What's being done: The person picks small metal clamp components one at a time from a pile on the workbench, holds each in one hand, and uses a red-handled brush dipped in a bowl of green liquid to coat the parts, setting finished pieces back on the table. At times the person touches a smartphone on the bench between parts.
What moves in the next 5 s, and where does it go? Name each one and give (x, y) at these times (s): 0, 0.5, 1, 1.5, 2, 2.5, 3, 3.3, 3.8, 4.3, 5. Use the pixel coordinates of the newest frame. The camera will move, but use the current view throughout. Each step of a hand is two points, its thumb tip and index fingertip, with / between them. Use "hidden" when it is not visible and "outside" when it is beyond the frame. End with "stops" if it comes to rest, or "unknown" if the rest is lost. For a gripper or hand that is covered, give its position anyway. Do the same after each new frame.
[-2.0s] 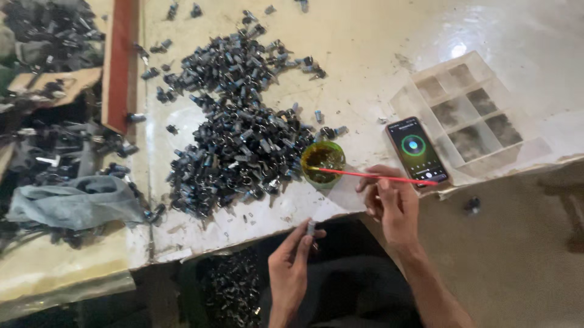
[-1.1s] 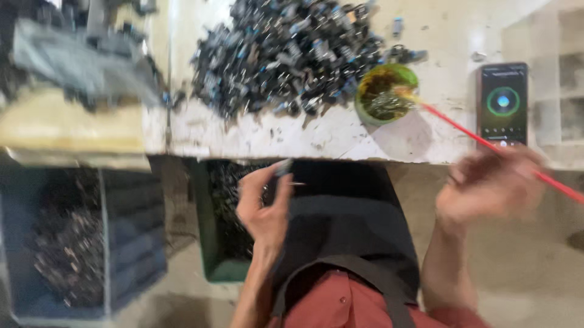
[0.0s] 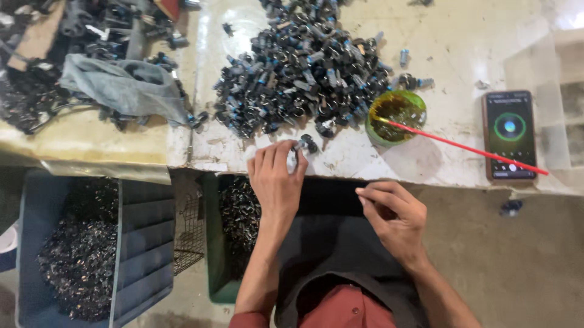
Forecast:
red-handled brush: (461, 146) (461, 146) (461, 146) (461, 146) (469, 155) (442, 181) (464, 147) stops
small lock cylinder with keys: (299, 150) (318, 181) (360, 186) (369, 188) (333, 186) (344, 183) (281, 215) hidden hidden hidden hidden
small lock cylinder with keys: hidden hidden hidden hidden hidden hidden hidden hidden (317, 132) (360, 196) (368, 201)
left hand: (302, 151)/(294, 142) (319, 173)/(326, 168) (352, 206)/(345, 187) (352, 216)/(350, 198) (334, 195)/(329, 178) (347, 189)/(339, 173) (291, 192)/(285, 180) (326, 151)/(320, 139) (324, 130)/(311, 124) (353, 199)/(360, 193) (361, 207)/(367, 198)
right hand: (364, 197)/(363, 189) (365, 188)/(363, 186) (379, 180)/(385, 177) (385, 182)/(390, 181) (477, 149)/(462, 144) (479, 183)/(459, 183) (429, 165)/(438, 157) (349, 182)/(369, 144) (375, 193)/(375, 186) (375, 195)/(374, 190) (379, 204)/(383, 198)

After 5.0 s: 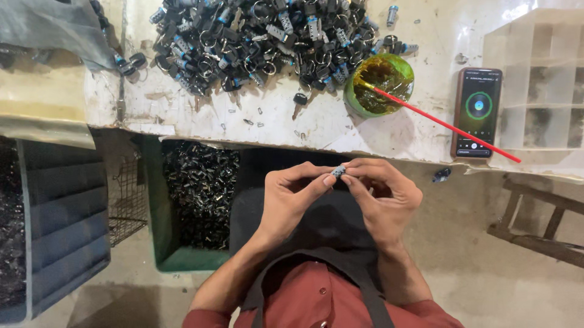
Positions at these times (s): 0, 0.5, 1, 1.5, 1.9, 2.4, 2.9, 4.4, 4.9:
red-handled brush: (439, 121) (439, 121) (452, 132) (412, 165) (453, 142) (432, 127) (432, 127) (411, 159) (461, 137)
small lock cylinder with keys: (336, 173) (337, 173) (327, 168) (317, 155) (259, 175) hidden hidden hidden hidden
small lock cylinder with keys: (302, 92) (302, 92) (302, 92) (302, 92) (302, 92) (306, 108) (287, 107) (321, 148) (270, 167)
left hand: (328, 179)/(334, 169) (329, 182)/(335, 172) (319, 167)/(328, 169) (309, 149)/(322, 152) (254, 168)/(265, 173) (304, 119)/(299, 101) (291, 112)/(281, 95) (321, 156)/(313, 139) (272, 164)/(262, 152)
right hand: (346, 176)/(352, 170) (346, 179)/(355, 174) (479, 141)/(460, 130) (451, 176)/(436, 167) (473, 158)/(460, 147) (337, 165)/(350, 132) (349, 135)/(348, 126) (460, 168)/(441, 167) (488, 152)/(469, 147)

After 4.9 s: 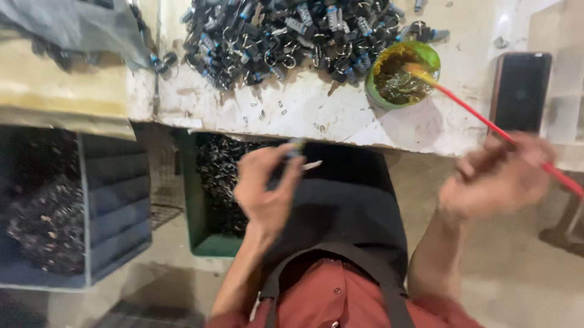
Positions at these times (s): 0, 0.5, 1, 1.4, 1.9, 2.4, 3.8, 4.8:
red-handled brush: (497, 130) (471, 110) (471, 110) (471, 110) (471, 110) (476, 126) (477, 103) (477, 103)
small lock cylinder with keys: hidden (249, 84) (333, 150) (356, 164) (364, 163) (348, 160) hidden hidden
small lock cylinder with keys: hidden hidden hidden hidden hidden hidden (264, 67) (309, 129)
left hand: (292, 157)/(281, 145) (261, 89)/(258, 72) (329, 158)/(325, 141) (356, 175)/(348, 157) (356, 175)/(352, 161) (349, 168)/(341, 152) (269, 88)/(276, 65) (308, 135)/(312, 110)
right hand: (533, 148)/(509, 141) (343, 150)/(365, 105) (375, 161)/(375, 153) (370, 160)/(374, 158) (371, 166)/(380, 164) (507, 132)/(486, 120) (366, 151)/(383, 119) (372, 129)/(373, 127)

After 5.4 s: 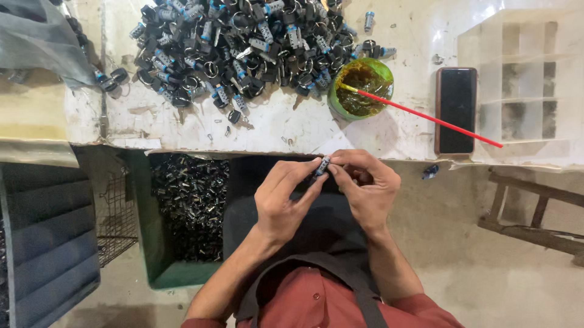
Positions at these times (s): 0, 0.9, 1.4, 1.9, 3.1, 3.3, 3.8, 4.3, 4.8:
red-handled brush: (422, 115) (434, 139) (413, 149) (430, 126) stops
small lock cylinder with keys: (320, 169) (299, 158) (307, 158) hidden hidden hidden hidden hidden hidden
small lock cylinder with keys: hidden hidden hidden hidden hidden hidden (229, 116) (249, 150) (290, 169)
left hand: (321, 178)/(315, 158) (302, 165)/(295, 148) (307, 168)/(298, 151) unknown
right hand: (333, 167)/(338, 160) (462, 141)/(435, 137) (448, 156)/(423, 155) (441, 147)/(455, 133) (464, 140)/(481, 131) (471, 157)/(475, 144) (473, 136)/(477, 119) (353, 174)/(351, 164) (330, 170)/(329, 163)

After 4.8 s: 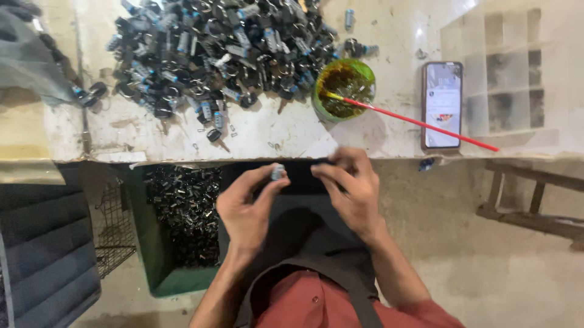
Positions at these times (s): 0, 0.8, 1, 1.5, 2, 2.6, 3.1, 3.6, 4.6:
red-handled brush: (412, 121) (412, 121) (412, 121) (412, 120) (392, 151) (412, 122) (422, 126) stops
small lock cylinder with keys: (277, 173) (307, 183) (307, 182) (291, 167) (296, 161) (197, 184) hidden hidden hidden
left hand: (282, 179)/(276, 165) (310, 187)/(300, 175) (308, 186)/(300, 178) (291, 177)/(287, 159) (300, 170)/(288, 152) (217, 187)/(199, 174) (217, 128)/(201, 122) (206, 140)/(201, 132) (192, 134)/(196, 135)
right hand: (318, 172)/(317, 165) (321, 178)/(321, 173) (320, 181)/(324, 175) (408, 127)/(409, 115) (426, 149)/(406, 150) (397, 122)/(400, 117) (304, 159)/(318, 124) (339, 148)/(344, 141) (416, 104)/(457, 99)

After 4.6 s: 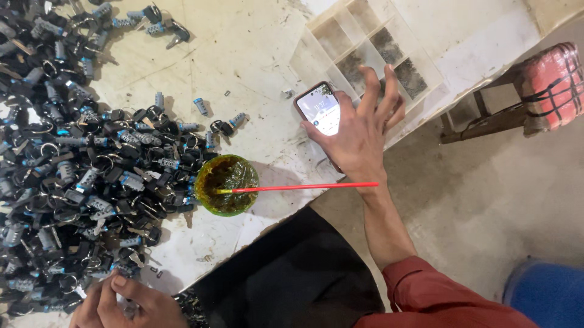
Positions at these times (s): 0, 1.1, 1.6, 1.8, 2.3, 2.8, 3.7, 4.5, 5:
small lock cylinder with keys: hidden hidden (113, 281) (113, 282) (136, 266) (140, 274) outside (262, 243) (225, 237)
left hand: (113, 289)/(120, 283) (129, 268)/(119, 263) (111, 261)/(95, 268) (111, 260)/(96, 268) (146, 251)/(119, 250) (123, 295)/(108, 295) (122, 326)/(106, 324) (258, 262)/(242, 255) (241, 237)/(234, 228)
right hand: (304, 126)/(335, 102) (451, 227)/(435, 216) unknown

